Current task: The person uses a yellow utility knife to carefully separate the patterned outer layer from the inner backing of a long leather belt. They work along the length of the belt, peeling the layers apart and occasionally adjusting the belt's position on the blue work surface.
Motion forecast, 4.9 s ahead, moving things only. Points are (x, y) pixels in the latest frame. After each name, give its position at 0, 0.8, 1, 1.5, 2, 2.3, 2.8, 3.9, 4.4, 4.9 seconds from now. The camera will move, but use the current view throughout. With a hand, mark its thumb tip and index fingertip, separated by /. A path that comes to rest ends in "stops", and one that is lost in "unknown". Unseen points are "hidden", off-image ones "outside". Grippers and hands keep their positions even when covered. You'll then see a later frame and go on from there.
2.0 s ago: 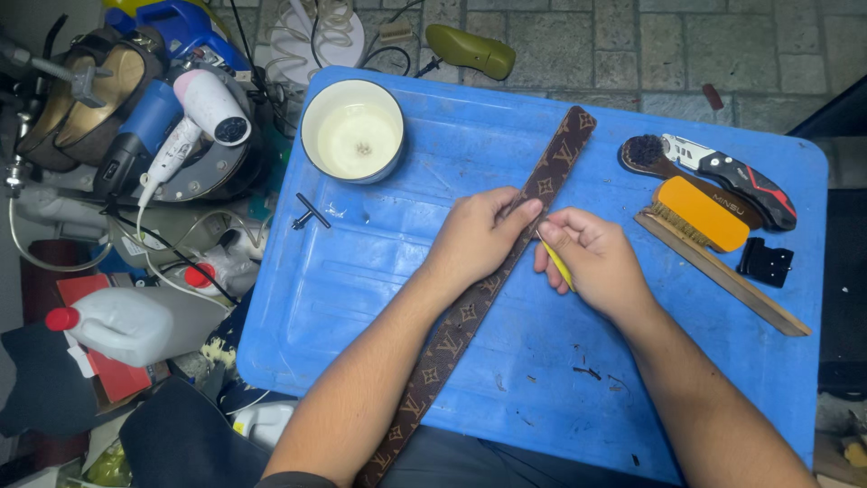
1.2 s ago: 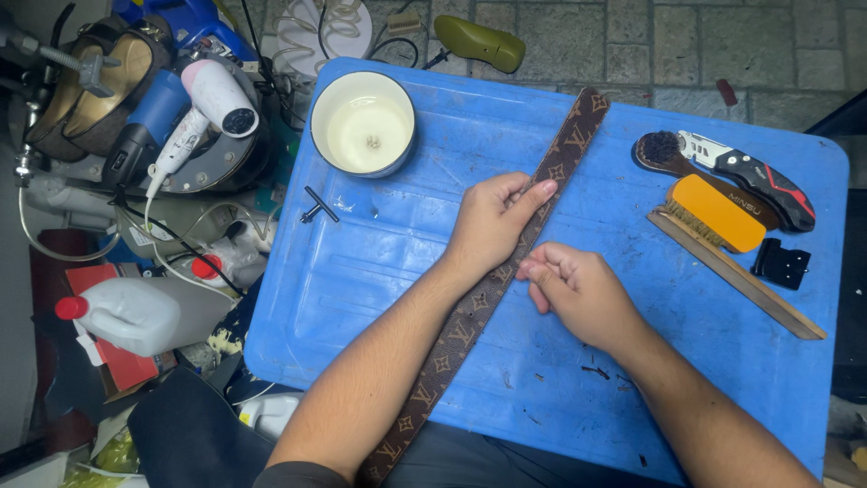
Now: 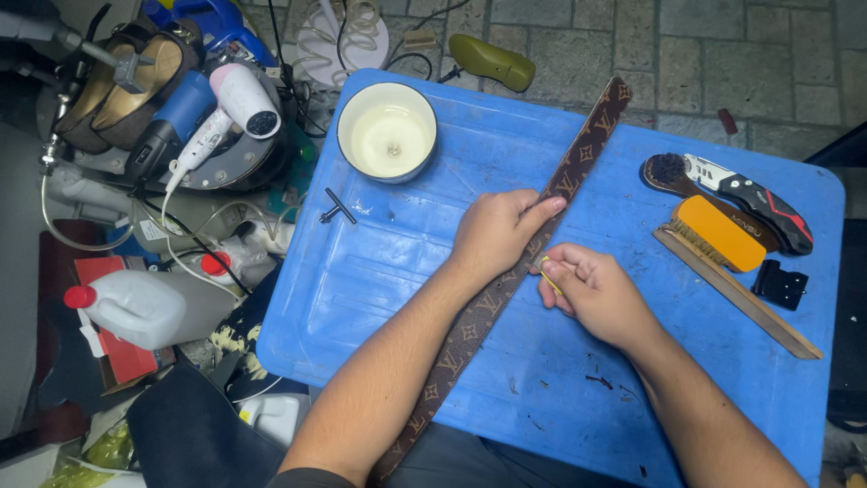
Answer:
brown monogram leather belt: (507, 285) (502, 272) (522, 253) (536, 245) (528, 262) (521, 263) (516, 266) (513, 261) (507, 211) (490, 253)
yellow utility knife: (549, 274) (528, 296) (543, 281) (560, 261) (538, 281) (523, 287) (546, 271) (493, 324) (521, 286) (534, 284)
left hand: (560, 201)/(533, 224) (528, 221)/(479, 242) (535, 229)/(510, 249) (559, 202)/(539, 224) (560, 198)/(533, 226) (556, 194)/(534, 221) (544, 223)/(513, 242) (546, 203)/(535, 220) (513, 219)/(480, 246) (469, 249)/(468, 264)
right hand: (547, 265)/(537, 276) (526, 281)/(517, 295) (540, 262)/(527, 269) (561, 241)/(547, 251) (540, 269)/(530, 283) (529, 285)/(519, 299) (549, 250)/(536, 257) (498, 319)/(499, 337) (520, 270)/(507, 278) (526, 272)/(509, 264)

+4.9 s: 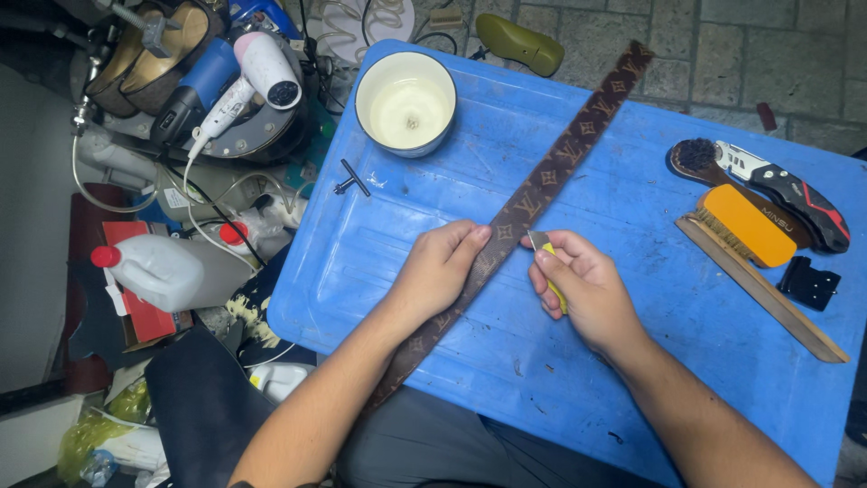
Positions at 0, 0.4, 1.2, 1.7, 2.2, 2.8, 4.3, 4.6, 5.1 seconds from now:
brown monogram leather belt: (507, 233) (568, 213) (578, 202) (523, 242) (521, 240) (537, 240) (520, 248) (520, 247) (539, 241)
yellow utility knife: (550, 267) (618, 232) (633, 222) (593, 231) (580, 236) (587, 231) (537, 266) (546, 248) (574, 222)
left hand: (486, 228)/(484, 244) (575, 231)/(551, 221) (563, 197)/(564, 193) (585, 171)/(569, 167) (555, 187)/(545, 160) (578, 185)/(569, 189) (566, 174)/(559, 184) (538, 210)/(515, 231) (582, 172)/(550, 201)
right hand: (543, 254)/(526, 246) (595, 224)/(591, 221) (592, 214)/(609, 200) (594, 220)/(581, 214) (580, 222)/(560, 224) (587, 222)/(573, 226) (538, 271)/(524, 279) (547, 252)/(536, 257) (576, 225)/(562, 236)

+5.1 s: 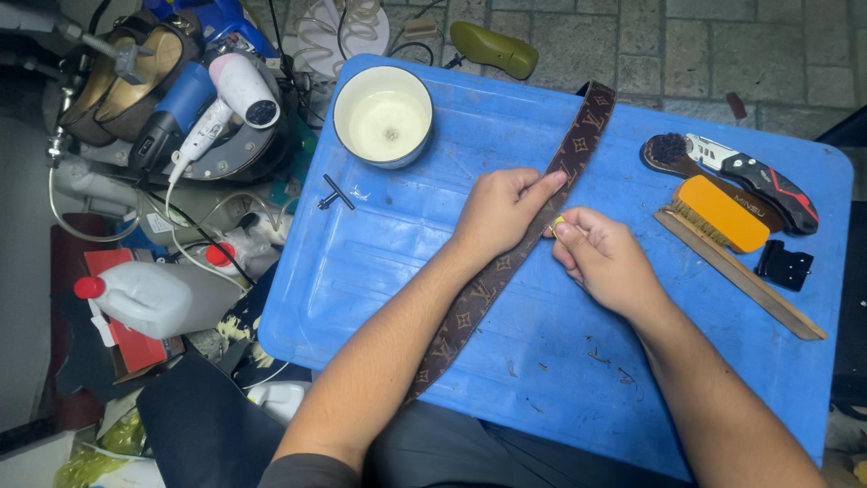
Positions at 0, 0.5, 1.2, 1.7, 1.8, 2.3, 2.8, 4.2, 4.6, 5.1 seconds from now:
brown monogram leather belt: (523, 245) (515, 246) (503, 249) (520, 248) (520, 255) (507, 265) (494, 281) (496, 284) (499, 287) (496, 291)
yellow utility knife: (557, 225) (528, 254) (521, 263) (537, 256) (543, 246) (531, 256) (519, 278) (533, 269) stops
left hand: (561, 176)/(532, 205) (555, 167)/(530, 199) (552, 123)/(554, 162) (536, 201)/(514, 230) (548, 190)/(524, 218) (550, 187)/(522, 213) (549, 184)/(519, 214) (516, 210)/(494, 243) (531, 202)/(506, 232) (529, 201)/(507, 232)
right hand: (559, 228)/(546, 239) (530, 262)/(527, 277) (523, 270)/(515, 281) (542, 250)/(533, 267) (547, 245)/(540, 261) (532, 264)/(537, 276) (519, 286)/(517, 302) (535, 263)/(520, 276) (533, 268)/(523, 281) (530, 274)/(526, 288)

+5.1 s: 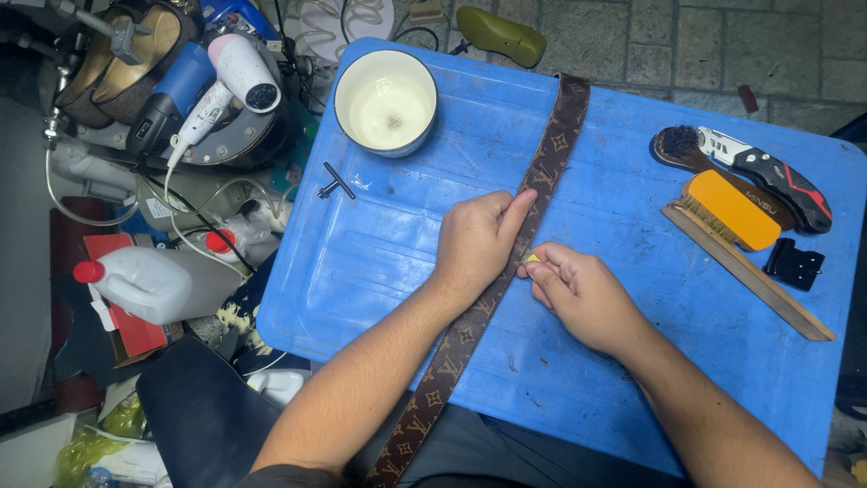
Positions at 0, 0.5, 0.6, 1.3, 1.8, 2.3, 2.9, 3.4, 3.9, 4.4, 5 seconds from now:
yellow utility knife: (534, 259) (527, 253) (524, 259) (527, 253) (523, 256) (527, 260) (543, 270) (552, 259) (542, 243) (539, 253) (523, 276)
left hand: (530, 193)/(508, 226) (523, 190)/(503, 221) (522, 190)/(502, 223) (532, 180)/(502, 185) (525, 217)/(503, 206) (515, 214)/(506, 204) (525, 212)/(507, 206) (531, 198)/(511, 213) (533, 191)/(516, 211) (533, 190)/(516, 212) (531, 167)/(520, 193)
right hand: (531, 268)/(526, 283) (527, 259)/(529, 278) (524, 265)/(521, 283) (525, 259)/(515, 267) (523, 260)/(518, 255) (528, 253)/(524, 267) (534, 250)/(530, 265) (549, 240)/(536, 252) (543, 253)/(532, 261) (539, 263)/(530, 274) (528, 284)/(520, 296)

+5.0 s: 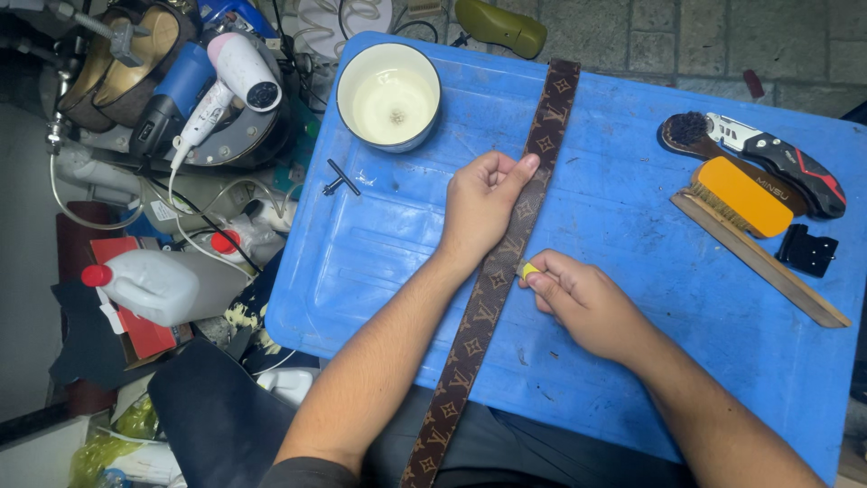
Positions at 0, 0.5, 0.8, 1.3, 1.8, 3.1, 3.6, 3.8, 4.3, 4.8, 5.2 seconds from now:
brown monogram leather belt: (496, 274) (518, 268) (513, 272) (500, 261) (544, 238) (536, 195) (534, 181) (530, 176) (535, 166) (547, 160) (541, 157)
yellow utility knife: (528, 271) (567, 222) (548, 245) (514, 294) (570, 231) (551, 248) (523, 285) (518, 303) (550, 261) (536, 268) (537, 275)
left hand: (534, 161)/(524, 187) (542, 190)/(522, 217) (542, 181)/(520, 214) (525, 139)/(510, 180) (551, 199)/(525, 232) (539, 205)/(526, 229) (536, 178)/(518, 211) (535, 174)/(515, 207) (546, 187)/(523, 215) (537, 178)/(523, 212) (536, 176)/(522, 210)
right hand: (534, 279)/(525, 291) (573, 223)/(559, 230) (552, 254)/(539, 263) (520, 305)/(514, 314) (575, 236)/(562, 242) (557, 252)/(544, 260) (530, 291)/(520, 306) (525, 309)/(519, 325) (555, 262)/(545, 276) (542, 275)/(533, 290) (542, 282)/(534, 296)

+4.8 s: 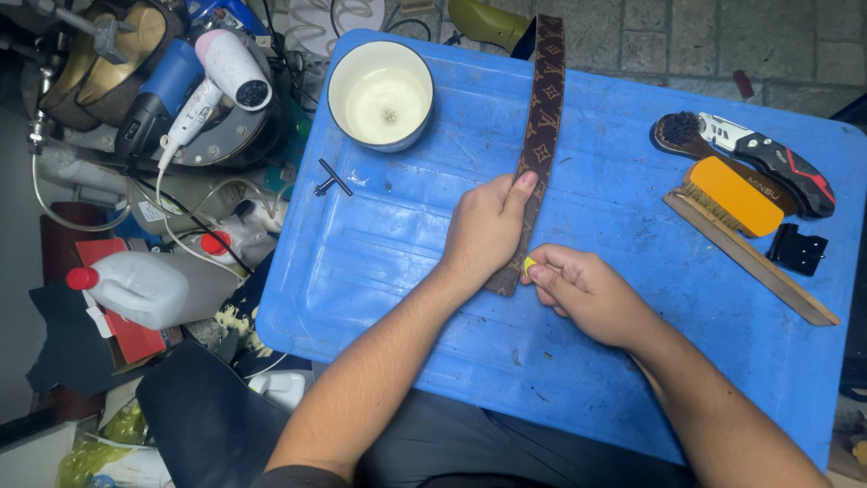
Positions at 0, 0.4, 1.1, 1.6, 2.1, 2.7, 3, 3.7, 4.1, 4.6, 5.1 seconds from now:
brown monogram leather belt: (539, 157) (534, 155) (509, 149) (514, 150) (505, 148) (497, 149) (487, 147) (490, 142) (497, 142) (509, 133) (516, 140)
yellow utility knife: (528, 266) (529, 273) (534, 266) (537, 280) (534, 278) (530, 284) (529, 281) (563, 259) (586, 256) (593, 257) (625, 279)
left hand: (529, 176)/(515, 209) (529, 174)/(514, 208) (507, 162)/(505, 195) (515, 167)/(509, 201) (507, 166)/(506, 201) (499, 164)/(502, 196) (490, 164)/(500, 193) (538, 221)/(516, 206) (549, 216)/(531, 195) (550, 245)/(564, 226) (576, 249)/(570, 240)
right hand: (534, 272)/(526, 288) (534, 279)/(527, 294) (533, 272)/(537, 290) (536, 288)/(531, 303) (534, 288)/(528, 302) (526, 294)/(517, 302) (523, 289)/(521, 303) (563, 267)/(572, 268) (585, 260)/(583, 239) (588, 260)/(592, 251) (604, 270)/(608, 257)

